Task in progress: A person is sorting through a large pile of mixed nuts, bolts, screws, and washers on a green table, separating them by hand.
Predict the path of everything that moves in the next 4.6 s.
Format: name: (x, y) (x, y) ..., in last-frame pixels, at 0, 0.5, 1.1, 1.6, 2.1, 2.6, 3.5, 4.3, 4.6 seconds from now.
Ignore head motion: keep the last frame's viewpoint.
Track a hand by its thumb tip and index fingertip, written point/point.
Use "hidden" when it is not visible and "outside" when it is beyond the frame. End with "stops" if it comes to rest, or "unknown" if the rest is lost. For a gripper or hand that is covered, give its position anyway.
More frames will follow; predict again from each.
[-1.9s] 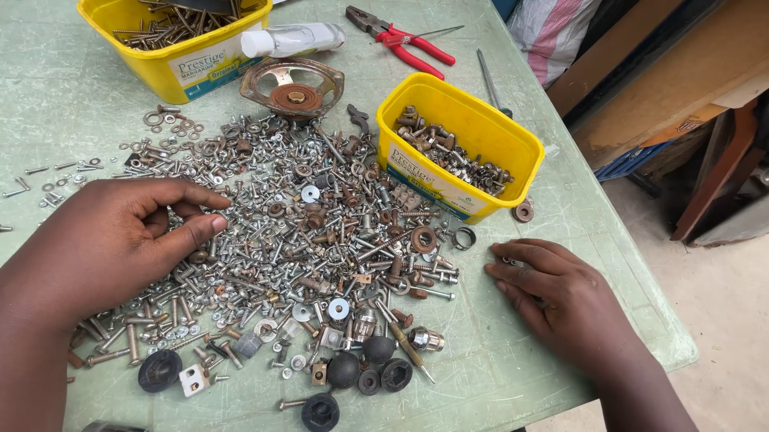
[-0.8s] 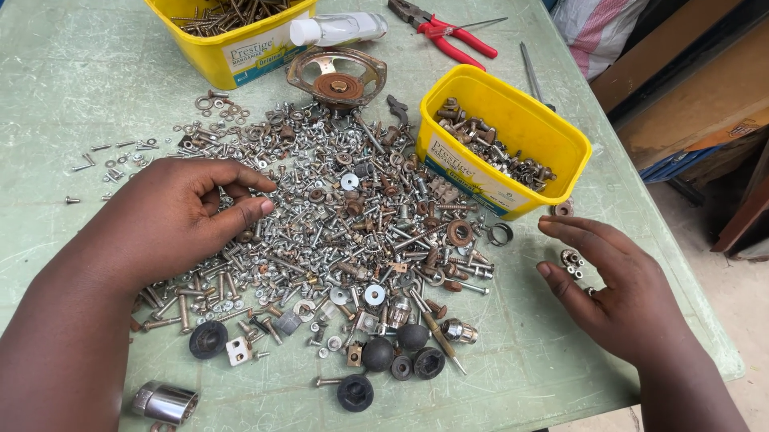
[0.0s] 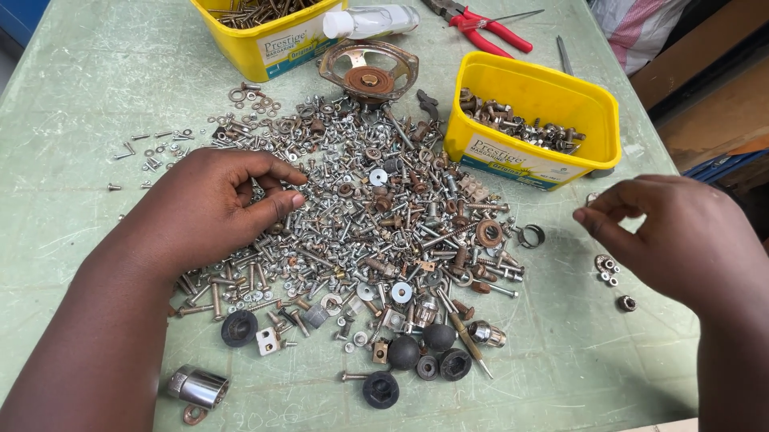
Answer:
rusty hex nut: hidden hidden (520, 220) (485, 193) (485, 191) (479, 198) (476, 191) (441, 229) (444, 231)
short shiny silver bolt: hidden hidden hidden hidden (466, 203) (468, 204) (462, 184) (423, 204) (430, 207)
left hand: (297, 203)/(307, 189) (307, 207)/(315, 192) (346, 225)/(348, 207) (414, 244)/(426, 242) (447, 212)/(456, 202) (449, 212)/(461, 205) (457, 195)/(462, 168) (424, 215)/(423, 198) (431, 222)/(429, 204)
right hand: (582, 218)/(598, 222) (489, 304)/(474, 291) (520, 230)/(530, 219) (490, 207)/(481, 189) (487, 209)/(481, 199) (478, 210)/(469, 182) (475, 212)/(470, 181) (443, 234)/(441, 215) (448, 237)/(454, 233)

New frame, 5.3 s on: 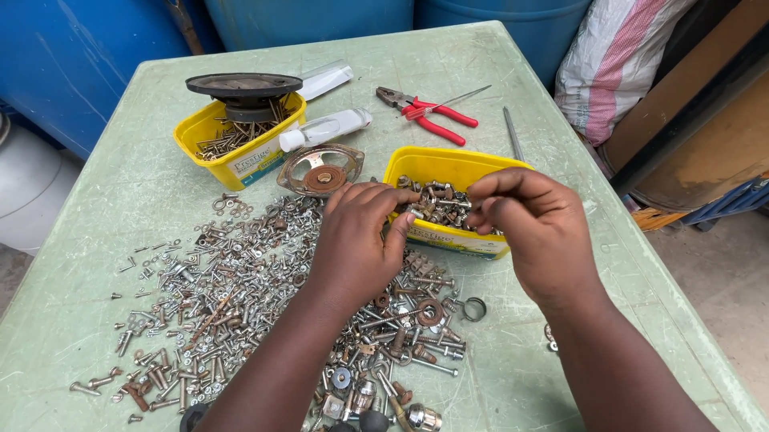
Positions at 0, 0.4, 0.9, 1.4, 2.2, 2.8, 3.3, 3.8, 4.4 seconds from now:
rusty hex nut: hidden hidden hidden hidden (440, 199) (432, 213) (440, 210) (433, 214) (474, 191)
short shiny silver bolt: (416, 214) (417, 214) (409, 220) (400, 225) (399, 213) (412, 216) (413, 216) (410, 219) hidden
left hand: (410, 214)/(414, 197) (406, 211)/(414, 198) (404, 232)/(405, 217) (388, 227)/(398, 219) (392, 223)/(395, 200) (400, 221)/(408, 202) (404, 225)/(407, 204) (403, 227)/(407, 208) (410, 209)/(389, 155)
right hand: (489, 206)/(474, 194) (471, 182)/(459, 170) (470, 194)/(455, 186) (452, 218)/(443, 208) (446, 213)/(447, 188) (434, 229)/(429, 202) (441, 209)/(441, 200) (435, 234)/(433, 203) (470, 198)/(479, 186)

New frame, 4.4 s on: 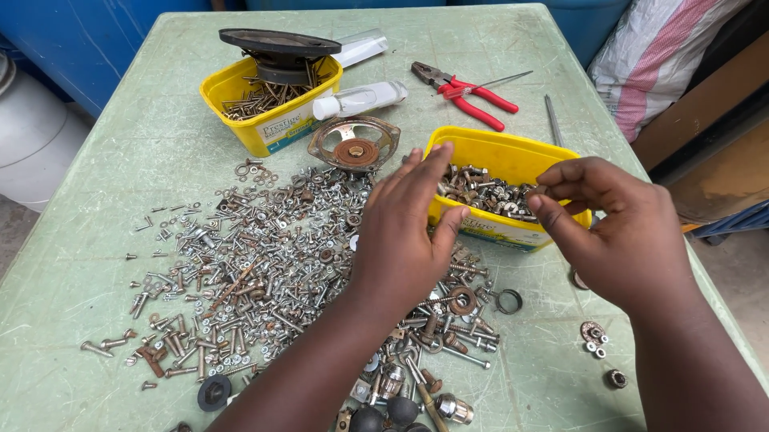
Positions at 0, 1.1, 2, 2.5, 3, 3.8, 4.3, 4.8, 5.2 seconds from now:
yellow plastic tub of bolts: (502, 188) (504, 202) (502, 181) (481, 165) stops
rusty hex nut: (536, 196) hidden hidden hidden hidden (470, 218) (464, 223) (468, 234) (466, 233)
short tarnished bolt: hidden hidden hidden (476, 213) (449, 207) (450, 223) hidden hidden hidden
left hand: (463, 209)/(447, 145) (451, 261)/(441, 253) (442, 256)/(450, 225) (458, 220)/(475, 179) (454, 216)/(440, 204) (462, 245)/(442, 220) (462, 243)/(453, 229) (441, 305)/(450, 294) (445, 321)/(458, 321)
right hand: (531, 202)/(542, 190) (605, 148)/(603, 143) (478, 218)/(482, 221) (490, 205)/(490, 207) (491, 194)/(481, 176) (477, 236)/(472, 206) (467, 232)/(460, 220) (468, 248)/(471, 228) (465, 249)/(467, 229)

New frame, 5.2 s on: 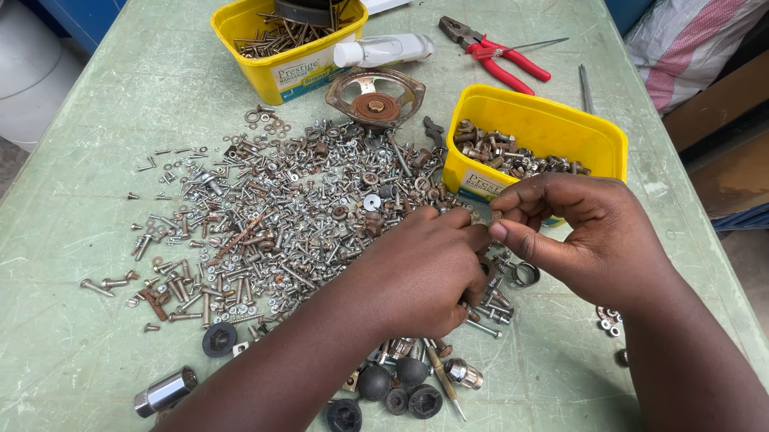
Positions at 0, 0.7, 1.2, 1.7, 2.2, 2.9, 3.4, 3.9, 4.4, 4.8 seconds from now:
rusty hex nut: (497, 216) (517, 190) (504, 192) (522, 182) (539, 172) (471, 251) (511, 192) (511, 186) (520, 195) (514, 185)
short tarnished bolt: hidden (494, 194) (492, 195) (483, 197) (474, 198) hidden hidden hidden hidden hidden
dark rusty hex bolt: (444, 293) (444, 293) (444, 293) (444, 293) (444, 293) (462, 269) (486, 189) (490, 189) (499, 193) (493, 185)
left hand: (463, 308)/(475, 308) (492, 211)/(491, 182) (492, 208)/(496, 196) (490, 206)/(502, 194) (466, 207)/(469, 199) (440, 281)/(447, 270) (471, 202)/(478, 185) (478, 205)/(482, 188) (488, 207)/(496, 186) (492, 205)/(493, 170)
right hand: (495, 233)/(498, 211) (514, 210)/(518, 180) (506, 208)/(504, 185) (504, 195)/(498, 215) (530, 187)/(544, 161) (477, 268)/(458, 244) (509, 220)/(510, 178) (507, 206)/(508, 177) (544, 171)/(508, 203) (506, 206)/(517, 171)

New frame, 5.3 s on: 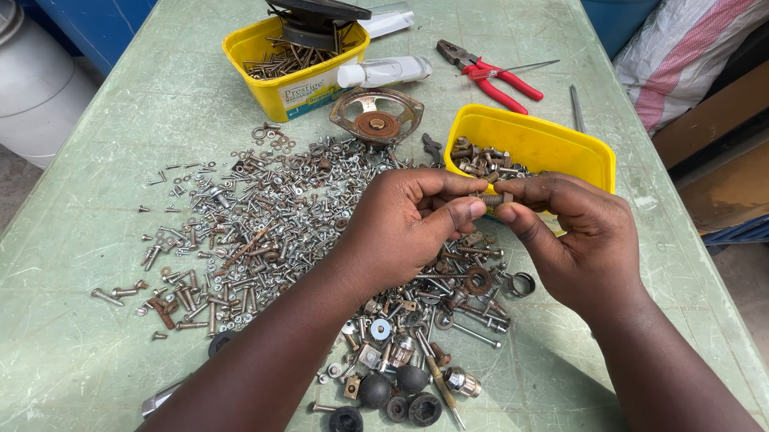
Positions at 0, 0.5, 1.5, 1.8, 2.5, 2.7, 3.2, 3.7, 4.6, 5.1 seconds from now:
rusty hex nut: (506, 199) (512, 194) (511, 196) (511, 214) (510, 196) (504, 198) (500, 210) (489, 219) (492, 205) (518, 198)
left hand: (482, 206)/(490, 185) (485, 202)/(492, 181) (481, 203)/(492, 193) (485, 222)/(498, 206) (483, 208)/(493, 196) (478, 207)/(490, 194) (476, 223)/(503, 192) (488, 234)/(461, 241) (477, 218)/(500, 199) (482, 209)/(491, 184)
right hand: (501, 208)/(502, 194) (512, 209)/(520, 168) (500, 218)/(503, 205) (507, 227)/(513, 221) (516, 212)/(515, 169) (500, 210)/(506, 188) (493, 218)/(506, 198) (488, 231)/(487, 206) (482, 216)/(500, 203) (522, 203)/(516, 186)

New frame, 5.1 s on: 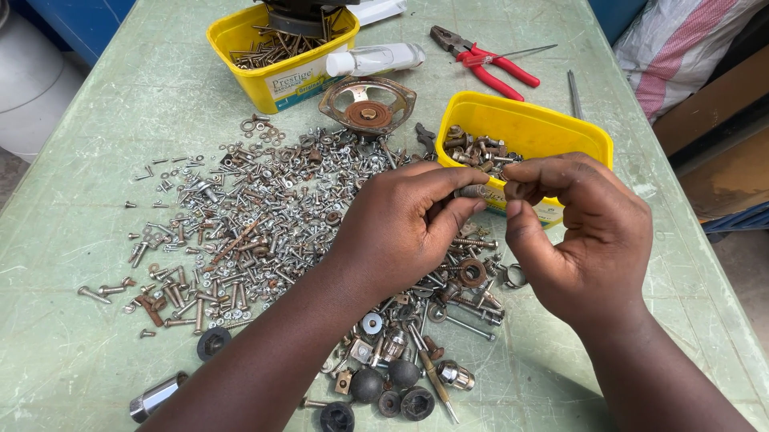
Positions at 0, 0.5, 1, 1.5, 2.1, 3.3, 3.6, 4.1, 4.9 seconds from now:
rusty hex nut: (514, 191) (484, 196) (476, 198) (471, 198) (476, 202) (489, 206) (493, 208) (497, 204) (480, 209)
dark rusty hex bolt: (471, 191) (462, 195) (457, 199) (457, 199) hidden hidden (481, 213) (478, 205) (468, 211)
left hand: (477, 203)/(486, 176) (464, 210)/(472, 182) (459, 209)/(467, 192) (455, 212)/(446, 204) (461, 210)/(455, 212) (476, 222)/(459, 231) (471, 198)/(465, 240) (466, 185)/(463, 235) (463, 197)/(447, 236)
right hand: (518, 196)/(513, 178) (487, 208)/(482, 180) (477, 214)/(482, 194) (473, 211)/(474, 191) (482, 204)/(482, 207) (487, 213)/(501, 220) (495, 219)/(488, 210) (491, 224)/(502, 196) (482, 218)/(476, 213)

